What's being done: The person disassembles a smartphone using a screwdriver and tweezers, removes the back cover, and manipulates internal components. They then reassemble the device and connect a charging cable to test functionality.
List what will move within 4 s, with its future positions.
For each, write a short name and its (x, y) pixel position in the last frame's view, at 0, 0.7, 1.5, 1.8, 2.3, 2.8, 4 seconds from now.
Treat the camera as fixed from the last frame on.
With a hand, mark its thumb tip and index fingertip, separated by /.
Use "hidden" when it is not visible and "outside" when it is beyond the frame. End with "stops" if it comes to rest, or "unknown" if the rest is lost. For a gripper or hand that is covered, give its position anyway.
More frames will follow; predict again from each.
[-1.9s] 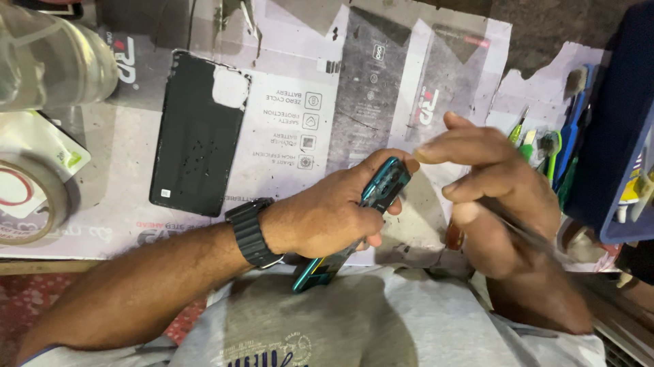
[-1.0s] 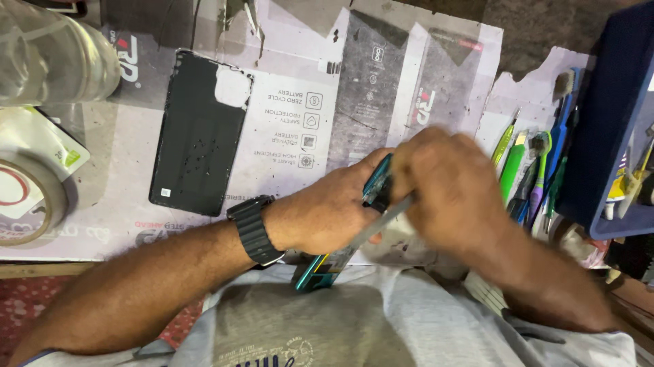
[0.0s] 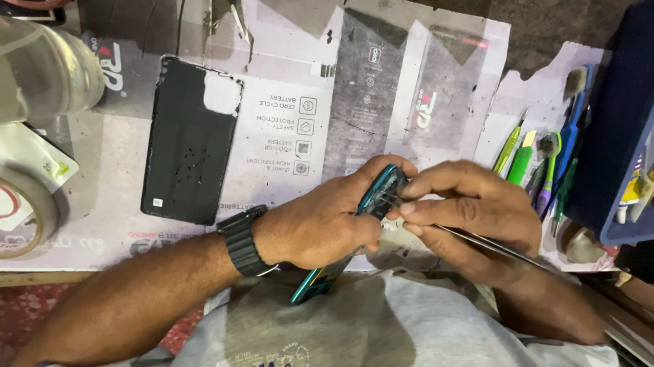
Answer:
metal tweezers: (485, 243) (480, 225) (477, 214) (476, 226) (483, 218) (483, 219) (479, 214)
right hand: (417, 229)/(416, 209) (404, 204)/(421, 189) (404, 190)/(428, 178) (404, 199)/(426, 187) (406, 193)/(433, 186) stops

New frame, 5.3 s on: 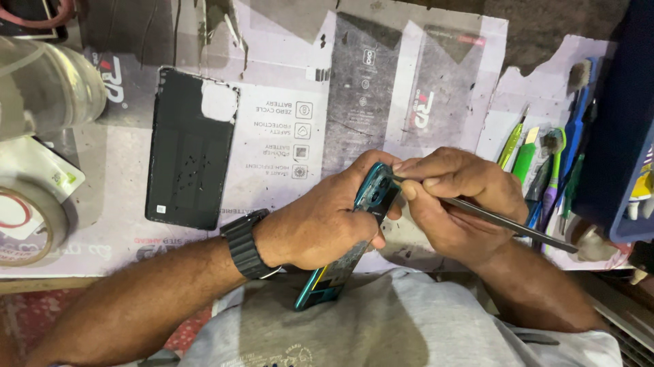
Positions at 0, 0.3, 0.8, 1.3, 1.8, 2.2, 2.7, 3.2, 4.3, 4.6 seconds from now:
metal tweezers: (484, 214) (481, 214) (534, 219) (386, 206) (443, 214) (503, 223) (466, 241) (482, 234) (484, 217) (484, 208)
left hand: (378, 231)/(404, 177) (373, 227)/(403, 173) (370, 229)/(400, 179) (371, 225)/(395, 181) (367, 226)/(400, 178) (373, 246)/(403, 171) (375, 244)/(407, 177) (377, 244)/(409, 174) (383, 240)/(408, 172) (383, 240)/(408, 173)
right hand: (409, 186)/(436, 179) (404, 189)/(436, 180) (421, 191)/(440, 174) (384, 190)/(387, 179) (469, 127)/(489, 143) (437, 228)/(430, 203) (407, 224)/(416, 210) (406, 209)/(421, 201) (414, 193)/(431, 184) (416, 186)/(434, 179)

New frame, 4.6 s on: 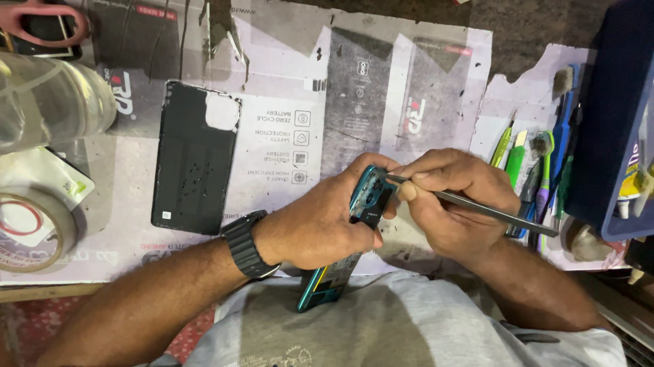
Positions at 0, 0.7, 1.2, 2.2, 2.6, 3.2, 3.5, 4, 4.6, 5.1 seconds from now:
teal smartphone without back cover: (346, 239) (345, 240) (346, 239) (345, 235) (343, 240) (345, 237) (343, 242) (355, 225) (359, 216) (361, 216)
metal tweezers: (471, 205) (469, 212) (468, 213) (486, 214) (404, 237) (422, 187) (430, 163) (531, 174) (490, 223) (482, 226)
left hand: (376, 240)/(399, 174) (375, 241)/(397, 174) (375, 239)/(396, 170) (371, 240)/(394, 172) (369, 240)/(391, 171) (371, 239)/(394, 171) (376, 242)/(393, 169) (365, 233)/(406, 181) (361, 226)/(407, 171) (363, 227)/(406, 160)
right hand: (406, 186)/(422, 178) (405, 190)/(422, 181) (401, 188)/(421, 182) (425, 197)/(445, 179) (368, 216)/(361, 183) (411, 143)/(425, 140) (373, 182)/(372, 169) (476, 153)/(455, 145) (445, 204)/(462, 196) (442, 210)/(460, 200)

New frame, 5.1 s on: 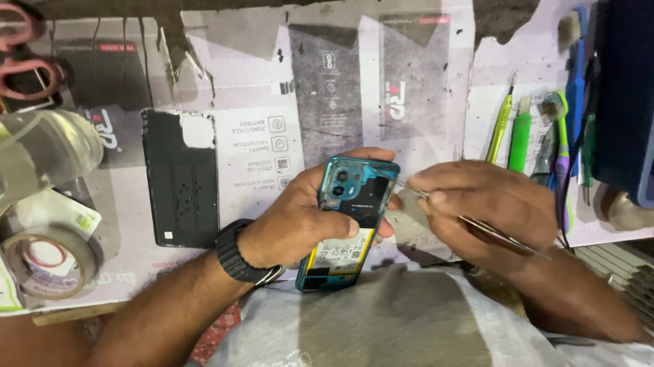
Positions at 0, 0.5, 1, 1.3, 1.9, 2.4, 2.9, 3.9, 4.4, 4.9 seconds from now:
teal smartphone without back cover: (346, 223) (349, 221) (344, 225) (343, 229) (342, 224) (342, 228) (331, 227) (321, 240) (324, 226) (312, 234)
metal tweezers: (472, 221) (502, 212) (486, 226) (487, 224) (475, 241) (477, 258) (443, 289) (427, 342) (401, 326) (411, 316)
left hand: (349, 234)/(388, 157) (355, 217)/(384, 159) (355, 211)/(381, 163) (358, 218)/(383, 167) (355, 209)/(377, 170) (353, 213)/(375, 172) (339, 208)/(357, 179) (316, 216)/(341, 198) (325, 209)/(332, 195) (315, 218)/(323, 199)
right hand: (429, 207)/(442, 197) (453, 198)/(477, 188) (436, 212)/(454, 199) (434, 210)/(449, 192) (419, 228)/(437, 215) (421, 245)/(440, 237) (399, 271)/(415, 268) (392, 309)/(409, 311) (370, 295)/(383, 306) (385, 286)/(399, 292)

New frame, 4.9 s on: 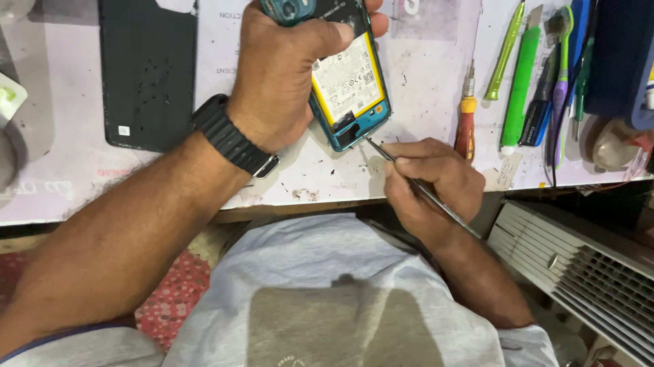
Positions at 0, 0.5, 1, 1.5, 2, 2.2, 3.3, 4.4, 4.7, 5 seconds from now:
teal smartphone without back cover: (334, 59) (331, 56) (325, 60) (327, 65) (331, 69) (332, 67) (431, 64) (386, 43) stops
metal tweezers: (423, 189) (435, 178) (445, 188) (445, 189) (445, 187) (447, 186) (435, 217) (499, 171) (523, 88) (500, 83)
left hand: (342, 35)/outside (340, 34)/outside (341, 47)/(365, 1) (341, 54)/(372, 11) (344, 59)/(373, 8) (345, 61)/(375, 9) (464, 31)/(430, 2) outside (380, 136)/(351, 83) (403, 115)/(371, 11)
right hand: (395, 161)/(415, 158) (396, 158)/(414, 155) (402, 168)/(424, 165) (406, 170)/(430, 165) (405, 166)/(430, 163) (407, 164)/(430, 163) (395, 203)/(410, 197) (451, 162)/(480, 148) (503, 128)/(551, 73) (487, 115)/(515, 92)

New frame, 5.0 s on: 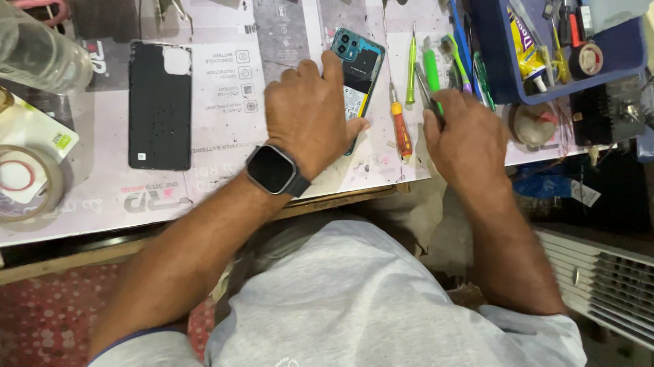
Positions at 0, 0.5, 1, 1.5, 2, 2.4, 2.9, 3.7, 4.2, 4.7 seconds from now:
teal smartphone without back cover: (349, 90) (349, 81) (346, 70) (356, 100) (355, 97) (356, 90) (361, 95) (351, 129) (359, 139) (361, 142)
metal tweezers: (424, 90) (443, 119) stops
red and yellow screwdriver: (399, 120) (404, 119) hidden hidden hidden hidden hidden (428, 112) stops
left hand: (365, 125)/(324, 61) (358, 118)/(320, 71) (347, 89)/(328, 71) (329, 66)/(333, 67) (320, 55)/(320, 69) (320, 46)/(317, 49) (326, 53)/(330, 37) (345, 79)/(345, 41) (338, 98)/(331, 68) (343, 107)/(337, 74)
right hand: (424, 113)/(436, 93) (395, 132)/(409, 107) (355, 111)/(387, 48) (365, 102)/(365, 70) (384, 83)/(324, 91) (389, 75)/(324, 83) (393, 79)/(323, 84) (379, 115)/(318, 112) (373, 145)/(330, 88) (372, 147)/(329, 91)

